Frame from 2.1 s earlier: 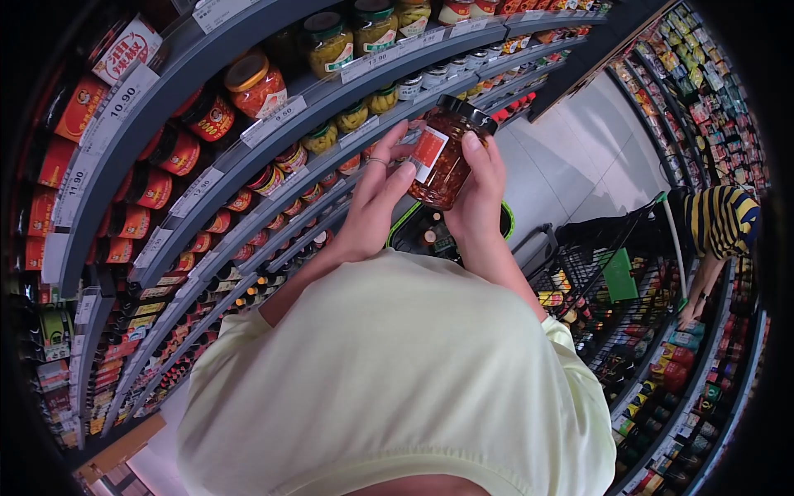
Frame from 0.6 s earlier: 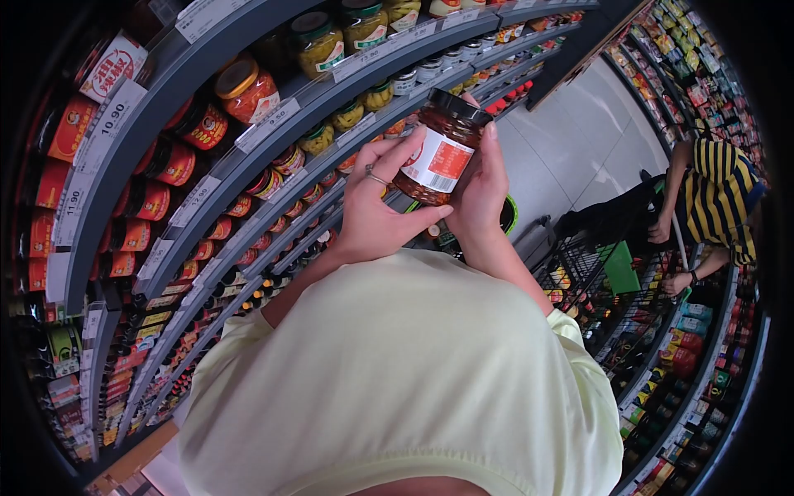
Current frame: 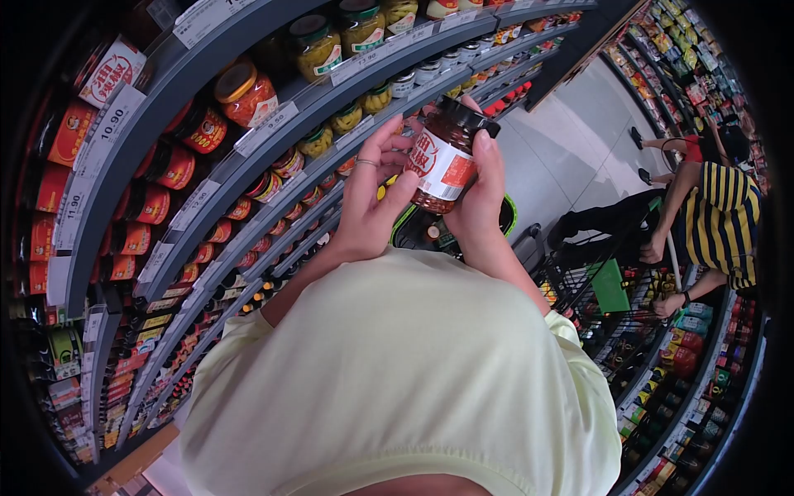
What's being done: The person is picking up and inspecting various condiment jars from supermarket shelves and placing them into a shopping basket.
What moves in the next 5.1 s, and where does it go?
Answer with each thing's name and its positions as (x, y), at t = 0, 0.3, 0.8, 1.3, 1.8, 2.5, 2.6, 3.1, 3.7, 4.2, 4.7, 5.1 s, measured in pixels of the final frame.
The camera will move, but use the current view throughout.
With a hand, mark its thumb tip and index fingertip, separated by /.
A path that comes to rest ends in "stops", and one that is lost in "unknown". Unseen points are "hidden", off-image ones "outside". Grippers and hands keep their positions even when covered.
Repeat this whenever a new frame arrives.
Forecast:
chili oil jar with black lid and white label: (447, 156) (450, 157) (469, 160) (469, 154) (467, 154) (478, 155) (478, 158) (494, 172) (473, 237) (444, 262) (434, 256) (435, 252)
left hand: (420, 179)/(403, 122) (436, 193)/(424, 121) (455, 213)/(447, 127) (457, 211)/(442, 120) (454, 208)/(440, 123) (471, 198)/(462, 120) (475, 195)/(467, 119) (496, 200)/(499, 136) (476, 245)/(486, 218) (444, 259)/(452, 245) (431, 252)/(441, 243) (430, 251)/(439, 239)
right hand: (486, 133)/(463, 99) (498, 137)/(469, 100) (522, 149)/(487, 104) (504, 158)/(503, 97) (484, 160)/(493, 98) (482, 159)/(515, 112) (478, 161)/(516, 116) (481, 177)/(521, 147) (473, 233)/(499, 222) (442, 255)/(460, 250) (433, 249)/(446, 247) (430, 249)/(445, 246)

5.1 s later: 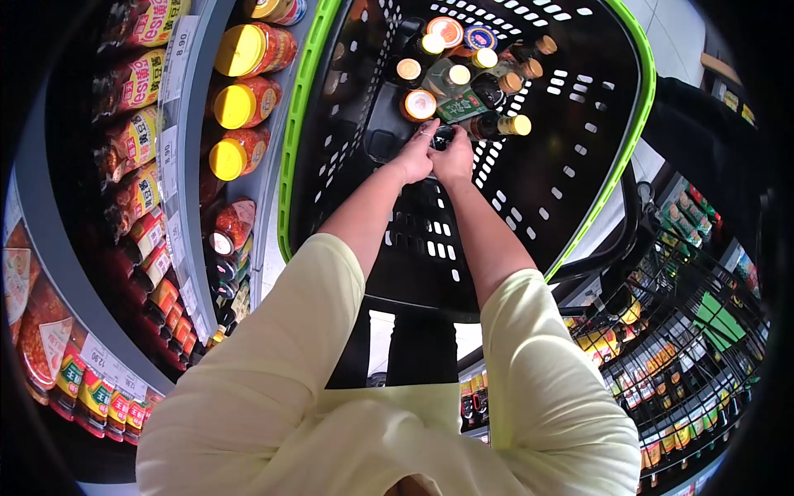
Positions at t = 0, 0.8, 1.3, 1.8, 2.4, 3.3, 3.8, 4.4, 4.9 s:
black shopping basket with green rim and handle: (462, 143) (462, 143) (472, 113) (467, 115) (499, 110) outside outside outside hidden
left hand: (428, 156)/(441, 117) (344, 317)/(329, 269) (298, 269)/(274, 249) (310, 243)/(280, 204) unknown
right hand: (428, 149)/(460, 127) (468, 312)/(484, 283) (530, 299)/(521, 286) (597, 173)/(633, 147) unknown

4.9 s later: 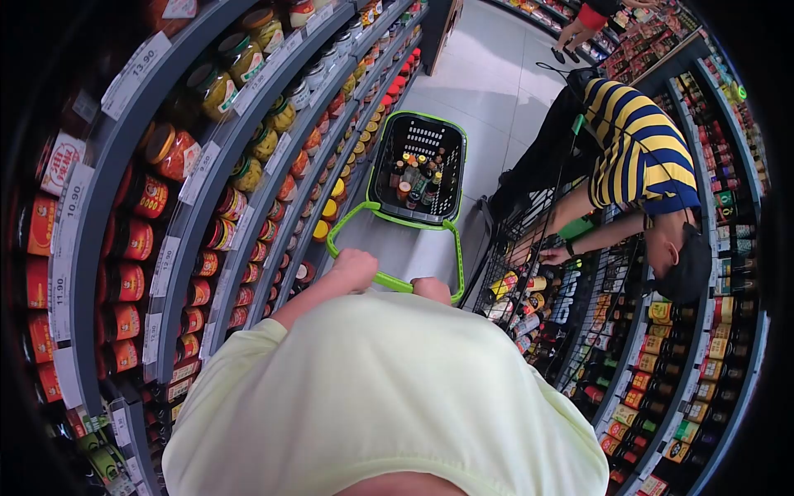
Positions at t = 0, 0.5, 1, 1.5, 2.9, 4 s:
black shopping basket with green rim and handle: (418, 171) (419, 128) (424, 93) (444, 64) (448, 57) (429, 79)
left hand: (362, 277)/(364, 274) (361, 216)/(362, 217) (368, 166)/(369, 168) (405, 116)/(404, 117) (421, 43)/(415, 34) (435, 77)/(433, 79)
right hand: (411, 294)/(414, 290) (408, 240)/(409, 239) (408, 187)/(411, 187) (441, 130)/(446, 135) (487, 50)/(488, 50) (444, 84)/(440, 86)

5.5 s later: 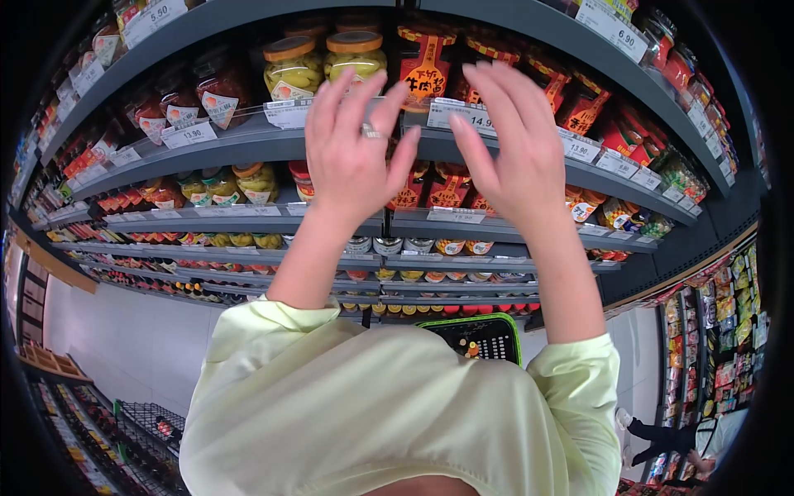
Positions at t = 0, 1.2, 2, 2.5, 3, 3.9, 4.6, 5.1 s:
beef sauce jar with red-yellow checkered lid: (424, 69) (421, 59) (507, 148) (537, 268) (544, 314) (554, 340) stops
left hand: (411, 130)/(406, 89) (411, 79)/(389, 44) (466, 143)/(462, 99) (544, 282)/(540, 231) (531, 332)/(556, 283) (533, 364)/(569, 320) (526, 370)/(562, 338) (534, 365)/(564, 339)
right hand: (463, 115)/(476, 79) (414, 53)/(450, 50) (447, 167)/(540, 68) (556, 257)/(577, 230) (567, 304)/(578, 298) (564, 350)/(566, 337) (554, 348)/(572, 337) (548, 347)/(565, 337)

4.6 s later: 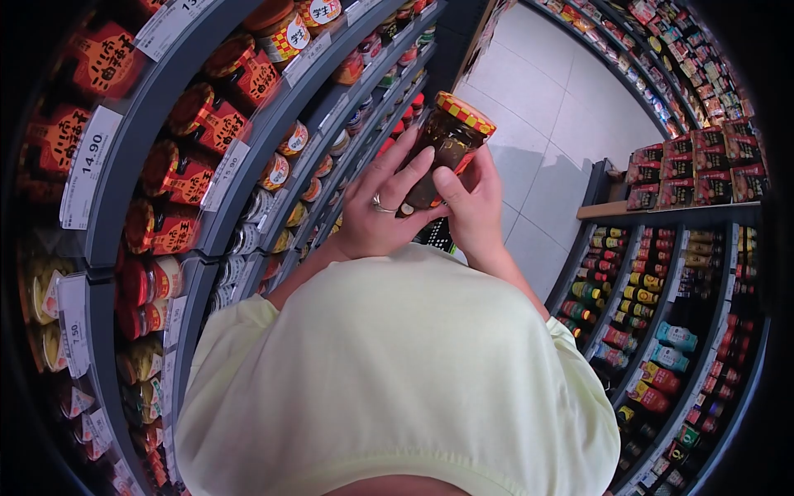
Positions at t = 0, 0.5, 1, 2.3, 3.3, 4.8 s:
beef sauce jar with red-yellow checkered lid: (444, 151) (442, 148) (458, 143) (434, 134) (444, 140) (479, 160)
left hand: (445, 208)/(432, 151) (445, 196)/(435, 149) (452, 188)/(457, 157) (430, 164)/(407, 107) (439, 178)/(445, 137) (459, 213)/(470, 208)
right hand: (436, 170)/(449, 127) (430, 176)/(442, 132) (458, 170)/(457, 125) (435, 162)/(451, 117) (479, 151)/(448, 118) (537, 136)/(454, 119)

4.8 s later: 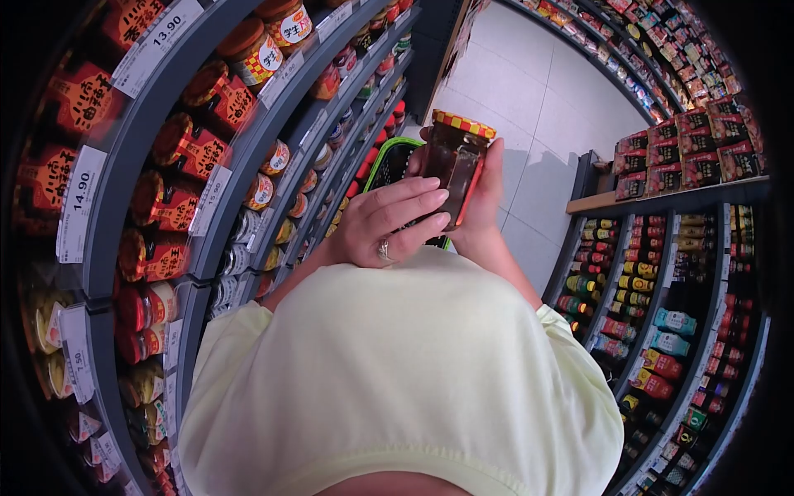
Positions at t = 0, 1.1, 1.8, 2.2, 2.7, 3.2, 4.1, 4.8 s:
beef sauce jar with red-yellow checkered lid: (452, 170) (450, 171) (420, 156) (390, 158) (397, 167) (410, 170) (403, 159) (394, 149)
left hand: (436, 223)/(444, 219) (429, 221)/(415, 161) (437, 217)/(382, 135) (419, 196)/(383, 148) (373, 178)/(409, 150) (369, 164)/(414, 149) (372, 138)/(413, 144) (388, 167)/(384, 119)
right hand: (509, 140)/(425, 130) (488, 177)/(453, 127) (429, 165)/(457, 110) (453, 154)/(421, 118) (446, 132)/(424, 109) (452, 142)/(430, 105) (428, 133)/(407, 139) (424, 144)/(428, 104)

